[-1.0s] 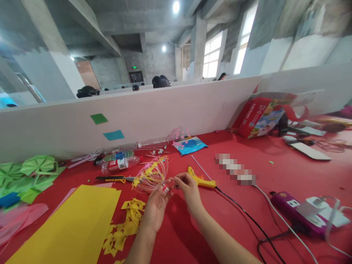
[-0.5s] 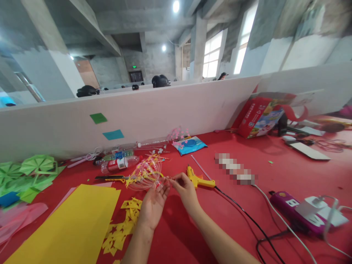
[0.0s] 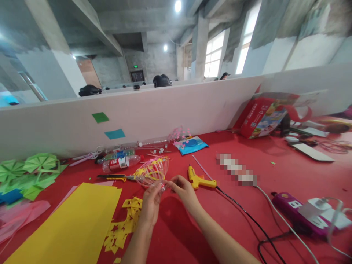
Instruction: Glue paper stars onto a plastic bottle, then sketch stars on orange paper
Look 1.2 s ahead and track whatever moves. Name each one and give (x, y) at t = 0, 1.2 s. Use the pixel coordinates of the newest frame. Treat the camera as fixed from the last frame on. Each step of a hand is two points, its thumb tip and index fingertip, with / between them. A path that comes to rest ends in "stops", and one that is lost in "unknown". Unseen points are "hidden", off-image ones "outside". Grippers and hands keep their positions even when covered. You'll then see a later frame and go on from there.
right hand: (167, 182)/(170, 185) (168, 187)/(168, 192)

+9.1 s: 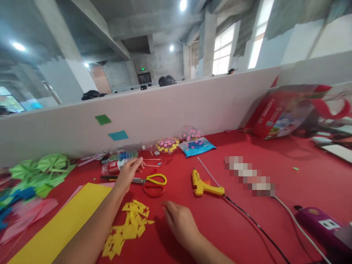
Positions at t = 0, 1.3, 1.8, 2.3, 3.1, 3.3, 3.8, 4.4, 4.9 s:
pile of yellow paper scraps: (128, 227) outside hidden hidden hidden hidden hidden hidden hidden
stack of colored paper sheets: (63, 224) (63, 224) (63, 224) (63, 224) (63, 224) (63, 224) (63, 224) (63, 224) (61, 237)
left hand: (141, 157)/(143, 158) outside/(57, 255) outside outside (144, 231)/(142, 239) (139, 244)/(144, 244) (104, 254)/(108, 256) (74, 262)/(81, 245) (74, 237)/(75, 234)
right hand: (166, 208)/(161, 211) outside outside unknown

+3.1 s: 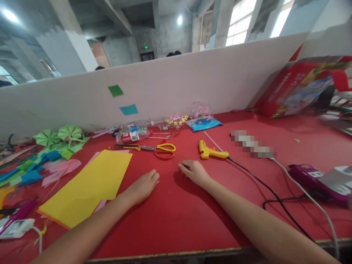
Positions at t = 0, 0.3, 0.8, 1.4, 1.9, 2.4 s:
left hand: (158, 180)/(156, 185) (155, 187)/(158, 188) (129, 190)/(131, 194) (105, 196)/(108, 188) (102, 181)/(101, 181) (108, 186)/(106, 172)

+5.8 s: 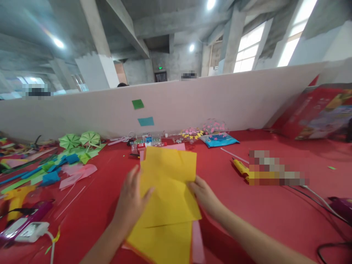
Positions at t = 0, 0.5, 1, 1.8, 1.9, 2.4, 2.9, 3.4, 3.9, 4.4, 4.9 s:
stack of colored paper sheets: (167, 199) (187, 152) (192, 182) (196, 193) (197, 193) (195, 193) (188, 193) (196, 202) (203, 204) (204, 208) (201, 199)
left hand: (154, 189)/(148, 176) (174, 164)/(173, 157) unknown

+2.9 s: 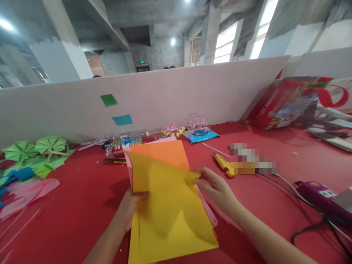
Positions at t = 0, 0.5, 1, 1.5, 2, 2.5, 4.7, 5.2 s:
stack of colored paper sheets: (167, 202) (176, 210) (184, 210) (185, 215) (181, 205) (176, 205) (117, 186) (155, 201)
single yellow paper sheet: hidden hidden hidden hidden (171, 233) (168, 216) (202, 237) outside
left hand: (152, 194)/(152, 189) (162, 203)/(163, 193) (137, 176)/(139, 176) (142, 179)/(145, 181) (145, 180)/(148, 177) (153, 193)/(157, 193) (101, 183)/(104, 174) (134, 188)/(136, 178)
right hand: (195, 179)/(193, 178) (194, 177)/(196, 167) (196, 174)/(198, 163) (196, 175)/(197, 164) (197, 171)/(198, 160) (193, 169)/(195, 166) (197, 174)/(197, 173) (197, 170)/(195, 173)

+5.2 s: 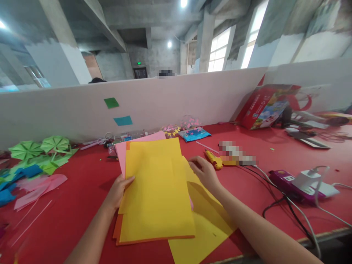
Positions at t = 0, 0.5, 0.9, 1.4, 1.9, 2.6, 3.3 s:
left hand: (138, 179)/(139, 171) (138, 180)/(138, 175) (137, 182)/(137, 177) (137, 181)/(137, 176) (137, 179)/(137, 177) (139, 179)/(138, 179) (139, 179)/(139, 176)
right hand: (190, 162)/(189, 165) (182, 169)/(183, 177) (180, 169)/(180, 176) (176, 160)/(184, 166) (182, 163)/(180, 159) (166, 190)/(161, 178) (173, 182)/(163, 176)

